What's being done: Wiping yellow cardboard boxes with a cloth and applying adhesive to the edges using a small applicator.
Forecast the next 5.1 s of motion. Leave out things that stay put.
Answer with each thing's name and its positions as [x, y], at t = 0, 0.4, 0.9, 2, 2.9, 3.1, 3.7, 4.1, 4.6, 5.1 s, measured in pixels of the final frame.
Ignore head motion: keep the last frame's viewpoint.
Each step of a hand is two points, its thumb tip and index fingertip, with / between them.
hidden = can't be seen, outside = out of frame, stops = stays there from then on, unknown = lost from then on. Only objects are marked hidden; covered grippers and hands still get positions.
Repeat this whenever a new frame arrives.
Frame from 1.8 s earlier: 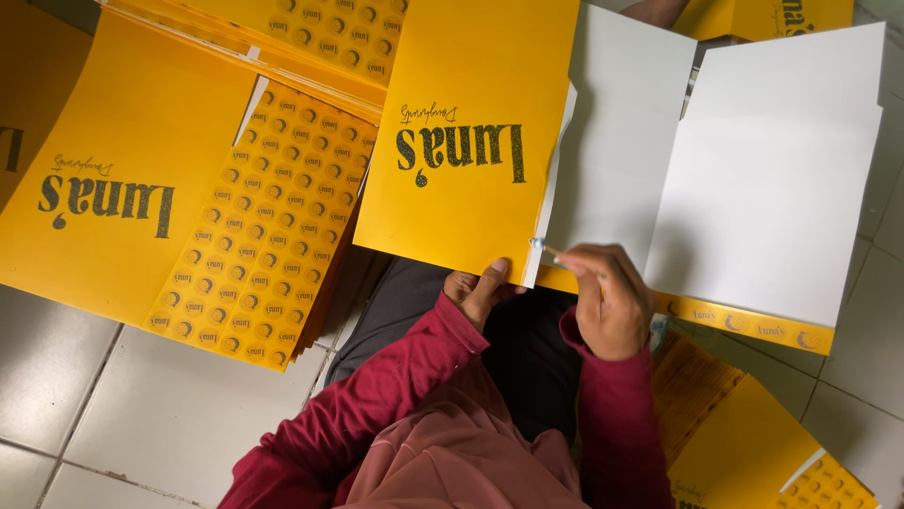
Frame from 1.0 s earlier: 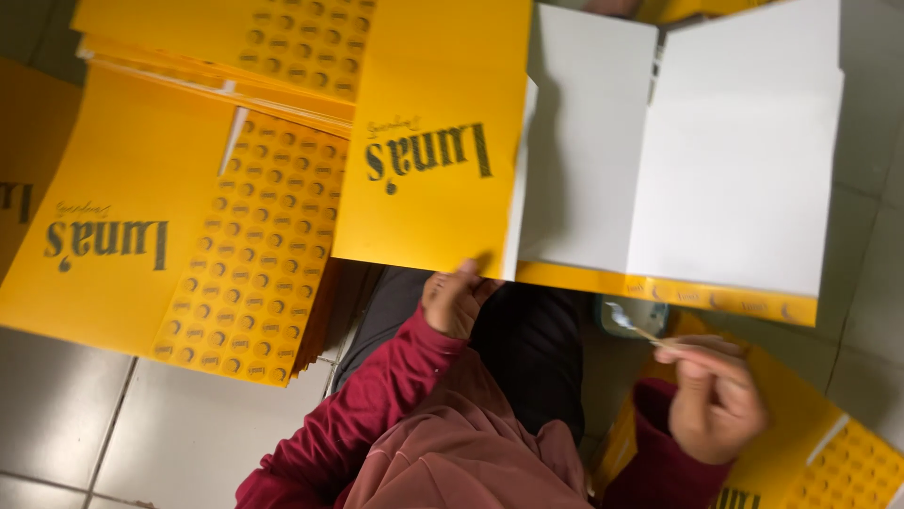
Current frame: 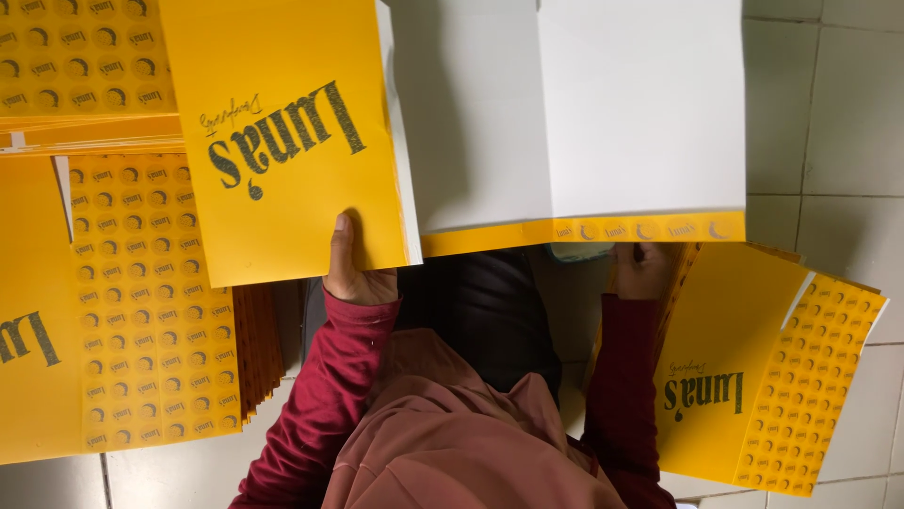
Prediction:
yellow Luna's cardboard box: [395, 113] [399, 110] [400, 101] [409, 98] [402, 106] [401, 104] [405, 104] [403, 108] [389, 111] [396, 114]
small glue applicator stick: [579, 262] [586, 254] [455, 159] [399, 103] [392, 25] [388, 27] [387, 33] [388, 126] [594, 307] [613, 259]
left hand: [342, 222]/[337, 205] [365, 221]/[338, 208] [367, 225]/[343, 212] [376, 225]/[360, 217] [370, 224]/[352, 212] [371, 224]/[351, 213] [377, 225]/[358, 217] [371, 221]/[350, 214] [370, 231]/[355, 217] [359, 221]/[331, 203]
right hand: [625, 239]/[614, 246] [605, 258]/[605, 255] [505, 152]/[493, 151] [434, 81]/[428, 86] outside/[413, 4] outside/[408, 9] [415, 7]/[405, 19] [417, 101]/[408, 114] [657, 312]/[639, 310] [632, 275]/[629, 268]

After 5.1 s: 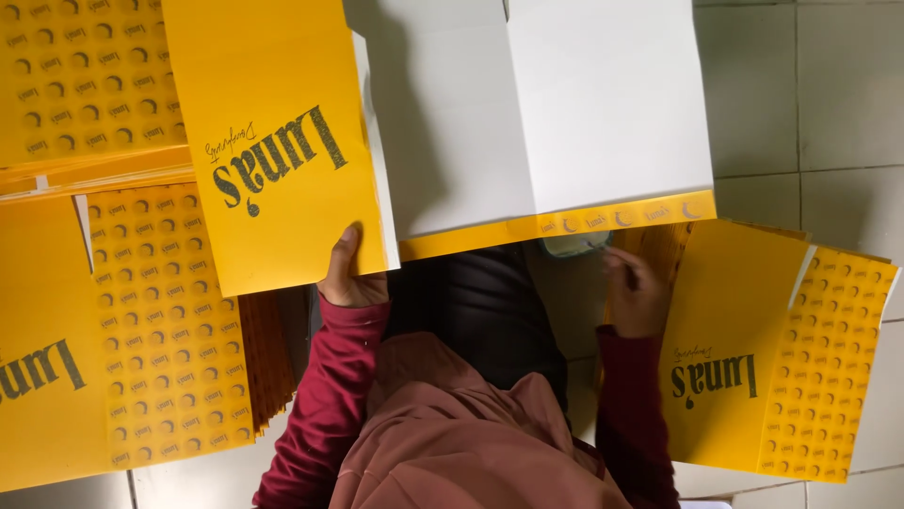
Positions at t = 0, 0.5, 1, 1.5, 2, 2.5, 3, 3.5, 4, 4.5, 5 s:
yellow Luna's cardboard box: [370, 124] [372, 122] [374, 121] [365, 126] [353, 140] [343, 145] [363, 99] [376, 93] [379, 94] [363, 87] [345, 89]
small glue applicator stick: [597, 246] hidden hidden hidden hidden hidden hidden hidden hidden [493, 275] [393, 265]
left hand: [343, 226]/[318, 213] [342, 230]/[331, 214] [350, 229]/[325, 216] [356, 241]/[340, 221] [368, 260]/[366, 241] [376, 284]/[385, 299] [369, 243]/[378, 240] [362, 242]/[364, 240] [366, 239]/[367, 238] [371, 226]/[370, 257] [366, 226]/[378, 234]
right hand: [618, 259]/[614, 253] [649, 221]/[637, 226] [626, 222]/[626, 221] [642, 256]/[618, 212] [506, 277]/[527, 243] [514, 279]/[502, 262] [629, 292]/[627, 290] [630, 212]/[622, 195] [650, 189]/[649, 185] [530, 301]/[526, 300] [412, 293]/[407, 293]

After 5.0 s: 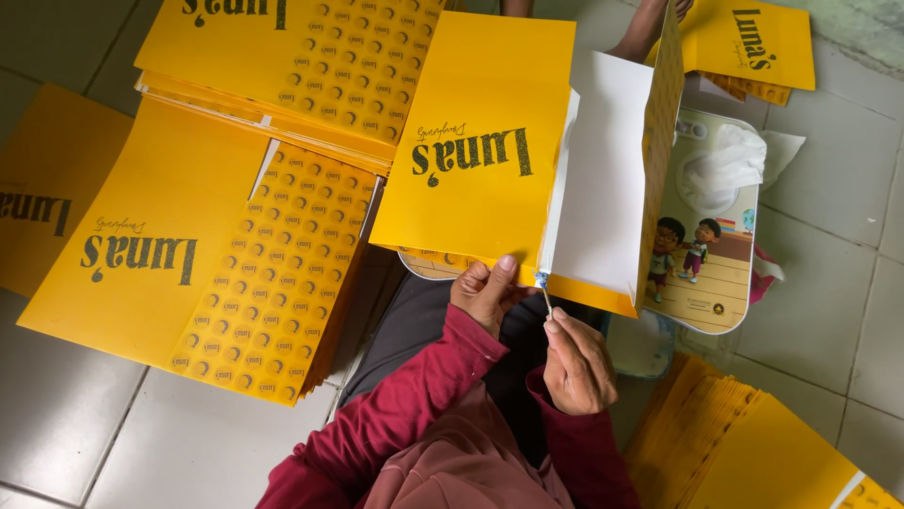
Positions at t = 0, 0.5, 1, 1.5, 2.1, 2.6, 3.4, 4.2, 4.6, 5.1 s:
small glue applicator stick: [547, 298] [560, 301] [634, 367] hidden hidden hidden hidden hidden hidden hidden
white wiping cloth: [725, 165] [725, 165] [725, 165] [725, 165] [725, 165] [725, 165] [725, 165] [766, 193] [667, 231] [566, 169]
left hand: [509, 261]/[512, 272] [510, 260]/[510, 276] [507, 262]/[495, 284] [494, 275]/[496, 285] [498, 274]/[494, 272] [506, 281]/[504, 271] [475, 258]/[488, 258] [527, 267]/[492, 297] [526, 268]/[492, 305] [516, 280]/[516, 277]
right hand: [549, 328]/[552, 325] [565, 338]/[567, 335] [648, 413]/[631, 415] [706, 349]/[704, 338] [642, 374]/[606, 316] [611, 309]/[606, 296] [675, 312]/[695, 284] [797, 201]/[809, 198] [662, 217]/[671, 206] [586, 179]/[560, 174]

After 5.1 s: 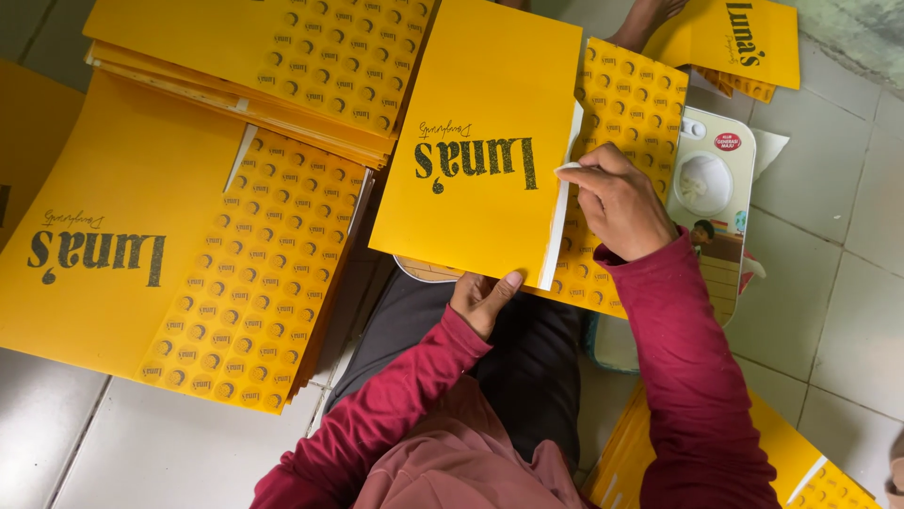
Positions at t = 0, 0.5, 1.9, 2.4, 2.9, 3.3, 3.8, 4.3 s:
white wiping cloth: [568, 170] [565, 185] [555, 236] [552, 261] [558, 335] [591, 297] [542, 296] [724, 227]
left hand: [512, 283]/[512, 279] [509, 282]/[510, 280] [509, 284]/[509, 275] [508, 284]/[508, 275] [509, 282]/[510, 283] [507, 279]/[507, 283] [508, 281]/[510, 278] [519, 272]/[479, 310]
right hand: [588, 182]/[562, 175] [582, 194]/[558, 193] [571, 242]/[552, 249] [567, 267]/[547, 272] [571, 343]/[543, 348] [603, 313]/[577, 303] [559, 301]/[535, 296] [700, 223]/[737, 205]

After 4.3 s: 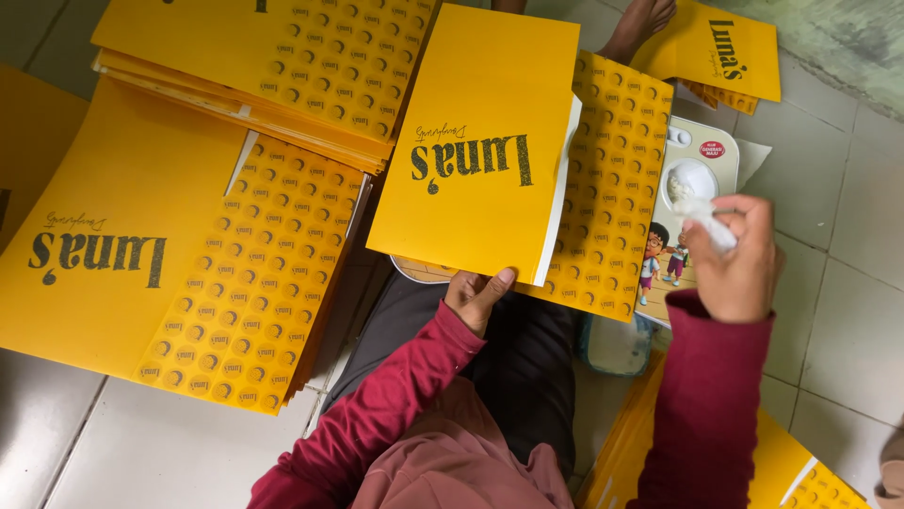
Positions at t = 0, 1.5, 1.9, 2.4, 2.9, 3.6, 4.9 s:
white wiping cloth: [709, 225] [695, 189] stops
left hand: [515, 271]/[476, 308] [516, 270]/[486, 309] [509, 269]/[467, 302] [498, 272]/[497, 257] [500, 277]/[501, 263] [523, 275]/[526, 265] [524, 277]/[526, 267]
right hand: [687, 223]/[721, 205] [735, 202]/[705, 198] [749, 205]/[740, 195] [558, 330]/[541, 306] [603, 316]/[601, 309] [586, 305]/[606, 283] [582, 296]/[593, 282]

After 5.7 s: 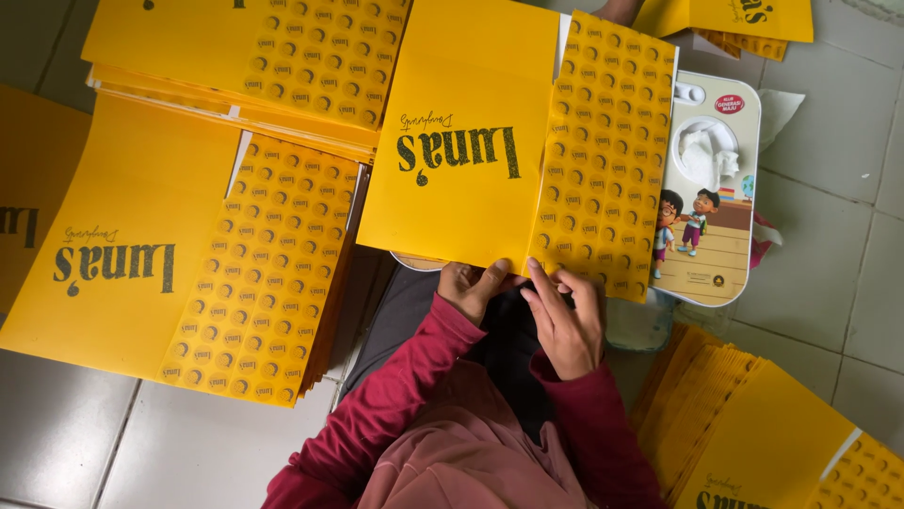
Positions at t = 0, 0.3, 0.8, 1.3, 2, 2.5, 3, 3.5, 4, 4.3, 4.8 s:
yellow Luna's cardboard box: [525, 148] [528, 153] [525, 153] [532, 156] [541, 172] [537, 167] [534, 165] [536, 166] [536, 164] [541, 161] [542, 159]
left hand: [511, 254]/[514, 250] [495, 269]/[496, 266] [510, 256]/[514, 255] [520, 260]/[519, 267] [551, 257]/[559, 224] [554, 165]/[559, 134] [558, 180]/[555, 138] [557, 212]/[557, 142] [559, 207]/[560, 139] [562, 209]/[563, 131] [563, 206]/[564, 129]
right hand: [529, 287]/[533, 262] [535, 283]/[515, 276] [533, 273]/[524, 263] [548, 268]/[536, 269] [556, 286]/[545, 288] [549, 286]/[542, 289] [542, 284]/[538, 284] stops

